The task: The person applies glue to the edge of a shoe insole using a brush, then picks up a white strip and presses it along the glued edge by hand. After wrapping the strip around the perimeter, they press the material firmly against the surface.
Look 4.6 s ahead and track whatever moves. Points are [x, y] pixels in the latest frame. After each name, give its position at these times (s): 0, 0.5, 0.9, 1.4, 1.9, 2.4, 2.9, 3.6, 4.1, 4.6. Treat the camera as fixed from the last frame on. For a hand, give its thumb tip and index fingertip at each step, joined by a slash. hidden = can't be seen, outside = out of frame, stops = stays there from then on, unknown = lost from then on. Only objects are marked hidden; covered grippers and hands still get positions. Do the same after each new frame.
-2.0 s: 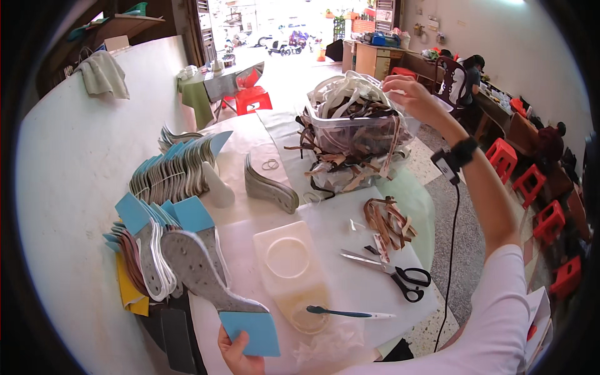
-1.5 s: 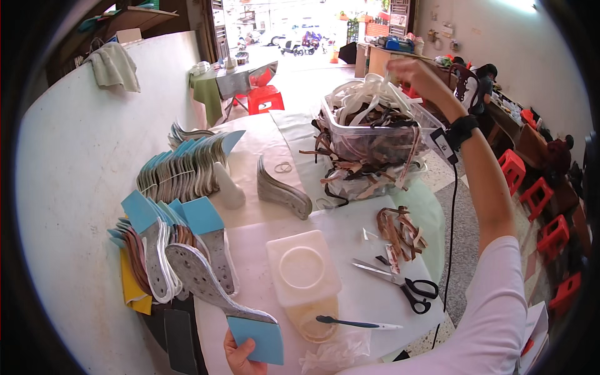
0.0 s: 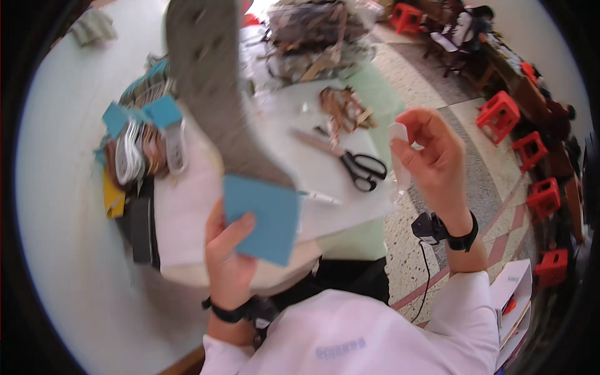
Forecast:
grey insole with blue tip: [234, 145] [276, 153] [232, 163] [139, 169] [189, 159] [195, 151] [165, 151] [141, 167] [128, 169] [143, 174]
white edging strip: [397, 164] [347, 208] [324, 218] [306, 252] [306, 240] [307, 234] [303, 248] [299, 258] [300, 245] [306, 237]
left hand: [249, 218]/[245, 186] [297, 212]/[294, 184] [248, 224]/[250, 194] [182, 239]/[181, 188] [211, 231]/[209, 184] [207, 220]/[205, 179] [191, 227]/[199, 183] [177, 240]/[179, 191] [162, 238]/[166, 191] [169, 222]/[173, 194]
right hand: [394, 142]/[400, 120] [335, 207]/[343, 187] [334, 221]/[335, 212] [364, 251]/[360, 248] [303, 266]/[305, 233] [325, 241]/[319, 252] [339, 261]/[334, 258] [342, 270]/[332, 266] [355, 258]/[347, 257] [369, 250]/[368, 247]

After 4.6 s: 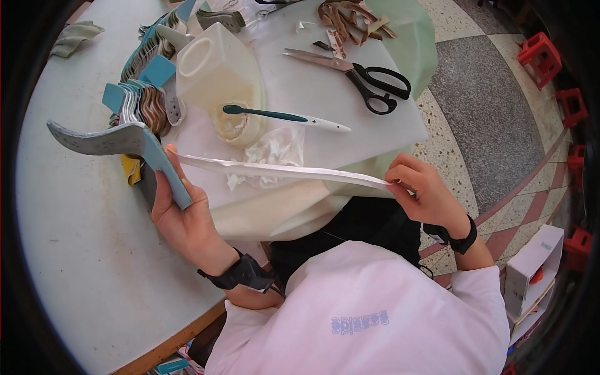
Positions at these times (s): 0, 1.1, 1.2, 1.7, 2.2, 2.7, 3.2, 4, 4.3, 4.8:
grey insole with blue tip: [124, 140] [197, 107] [214, 101] [233, 105] [313, 127] [346, 207] [348, 199] [346, 193] stops
white edging strip: [305, 173] [354, 169] [359, 176] [332, 175] [390, 201] [363, 144] [345, 163] [337, 167] stops
left hand: [155, 179]/[160, 148] [225, 166]/[230, 139] [240, 167]/[246, 140] [256, 172]/[259, 148] [249, 192]/[263, 160] [286, 209]/[300, 183] [296, 205]/[310, 176] [295, 201]/[306, 172] stops
right hand: [391, 190]/[389, 186] [445, 163]/[442, 160] [435, 163]/[431, 153] [333, 181]/[323, 173] [380, 141]/[371, 142] [385, 141]/[373, 137] [373, 164]/[365, 159] [372, 166]/[350, 162] [370, 168]/[348, 163] [372, 173]/[350, 168]

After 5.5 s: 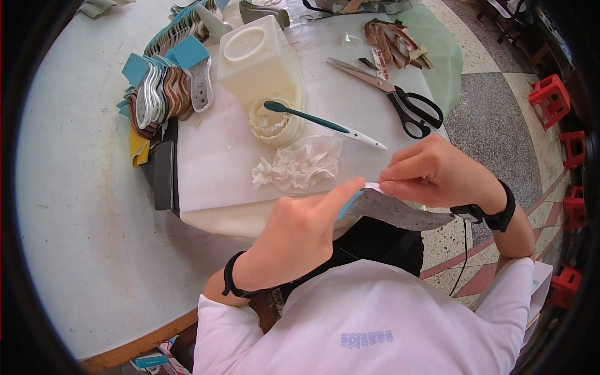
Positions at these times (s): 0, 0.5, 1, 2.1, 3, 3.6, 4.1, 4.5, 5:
grey insole with blue tip: [384, 208] [386, 208] [383, 213] [372, 212] [376, 210] [392, 189] [401, 199] [398, 203] [388, 211]
white edging strip: [374, 187] [370, 188] [418, 216] [381, 197] [405, 189] [411, 165] [423, 173] [411, 176] [402, 183]
left hand: [330, 216]/[363, 180] [329, 218]/[354, 180] [323, 232]/[349, 187] [326, 230]/[347, 196] [328, 228]/[338, 191] [347, 216]/[345, 178] [374, 190]/[370, 183] [368, 197]/[370, 189] [357, 200]/[353, 199]
right hand: [394, 191]/[392, 188] [384, 191]/[383, 185] [378, 201]/[377, 197] [379, 209]/[373, 191] [346, 258]/[334, 246] [358, 240]/[339, 242] [356, 248]/[347, 251] [350, 251]/[341, 254] [394, 233]/[393, 226]

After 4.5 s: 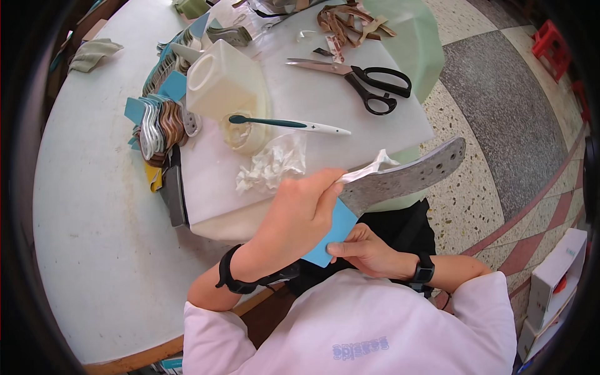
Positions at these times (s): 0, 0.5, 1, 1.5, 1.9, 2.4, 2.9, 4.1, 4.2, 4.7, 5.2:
grey insole with blue tip: [375, 189] [356, 199] [351, 232] [331, 221] [322, 217] [321, 217] [321, 211] [320, 212] [320, 212] [317, 211] [320, 216]
white edging strip: [382, 157] [368, 167] [376, 202] [368, 196] [357, 203] [354, 202] [352, 196] stops
left hand: [334, 188]/[341, 179] [319, 192]/[316, 192] [310, 217]/[317, 210] [286, 223]/[293, 212] [281, 225]/[280, 217] [283, 220]/[296, 198] [278, 223]/[297, 195] [274, 222]/[293, 199] [275, 221]/[294, 200] [280, 217]/[294, 200] [285, 216]/[295, 203]
right hand: [331, 246]/[324, 249] [387, 221]/[387, 214] [394, 212]/[378, 189] [415, 195]/[396, 170] [414, 212]/[392, 196] [409, 204]/[388, 195] [403, 197]/[384, 190] [396, 195]/[382, 191] [401, 193]/[386, 188] [410, 183]/[400, 179] [412, 180]/[400, 177]

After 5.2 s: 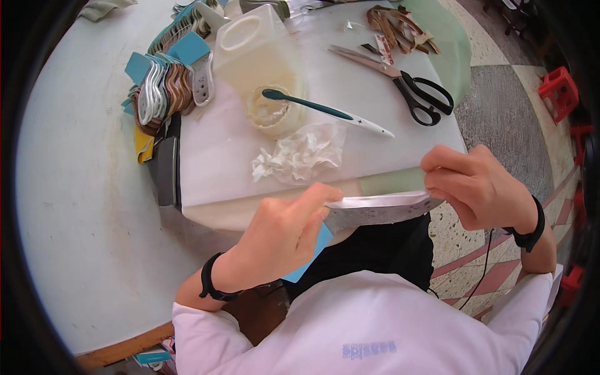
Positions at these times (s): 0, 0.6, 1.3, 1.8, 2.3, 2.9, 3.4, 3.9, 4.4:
grey insole with blue tip: [361, 217] [373, 230] [366, 224] [365, 212] [369, 208] [370, 194] [388, 183] [388, 175] [392, 178]
white edging strip: [398, 199] [394, 208] [368, 201] [363, 191] [354, 193] [356, 176] [382, 165] [408, 133] [411, 138]
left hand: [321, 212]/[335, 199] [347, 223]/[349, 208] [345, 228]/[345, 220] [352, 213]/[354, 197] [352, 208]/[356, 190] [365, 182]/[370, 173] [379, 175]/[378, 174] [369, 190]/[361, 183] [371, 195]/[354, 198]
right hand: [450, 193]/[446, 189] [454, 191]/[449, 187] [422, 174]/[414, 169] [409, 165]/[414, 161] [386, 178]/[406, 168] [385, 165]/[393, 143] [417, 150]/[420, 136] [441, 119]/[426, 98] [436, 109]/[434, 108]

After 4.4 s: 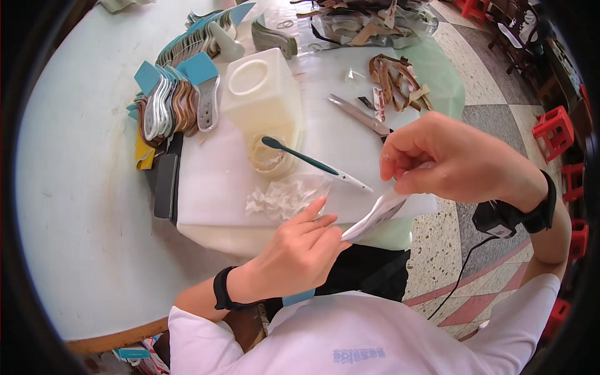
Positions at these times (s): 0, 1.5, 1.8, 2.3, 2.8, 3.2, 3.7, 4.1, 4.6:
grey insole with blue tip: [364, 231] [340, 243] [333, 246] [321, 239] [304, 219] [286, 203] [281, 193] [286, 191] [281, 182]
white edging strip: [382, 203] [376, 205] [369, 206] [339, 197] [316, 149] [297, 126] [290, 108] [294, 97] [287, 87]
left hand: [344, 242]/[329, 244] [315, 248]/[315, 238] [299, 253]/[302, 242] [293, 241]/[297, 232] [283, 215]/[281, 210] [265, 191]/[267, 187] [259, 181]/[262, 174] [264, 175]/[266, 182] [261, 170]/[266, 171]
right hand: [406, 186]/[406, 182] [388, 201]/[396, 200] [383, 201]/[396, 205] [367, 184]/[382, 209] [351, 167]/[357, 189] [324, 169]/[323, 184] [311, 188]/[312, 196] [314, 188]/[314, 193] [311, 191]/[316, 191]

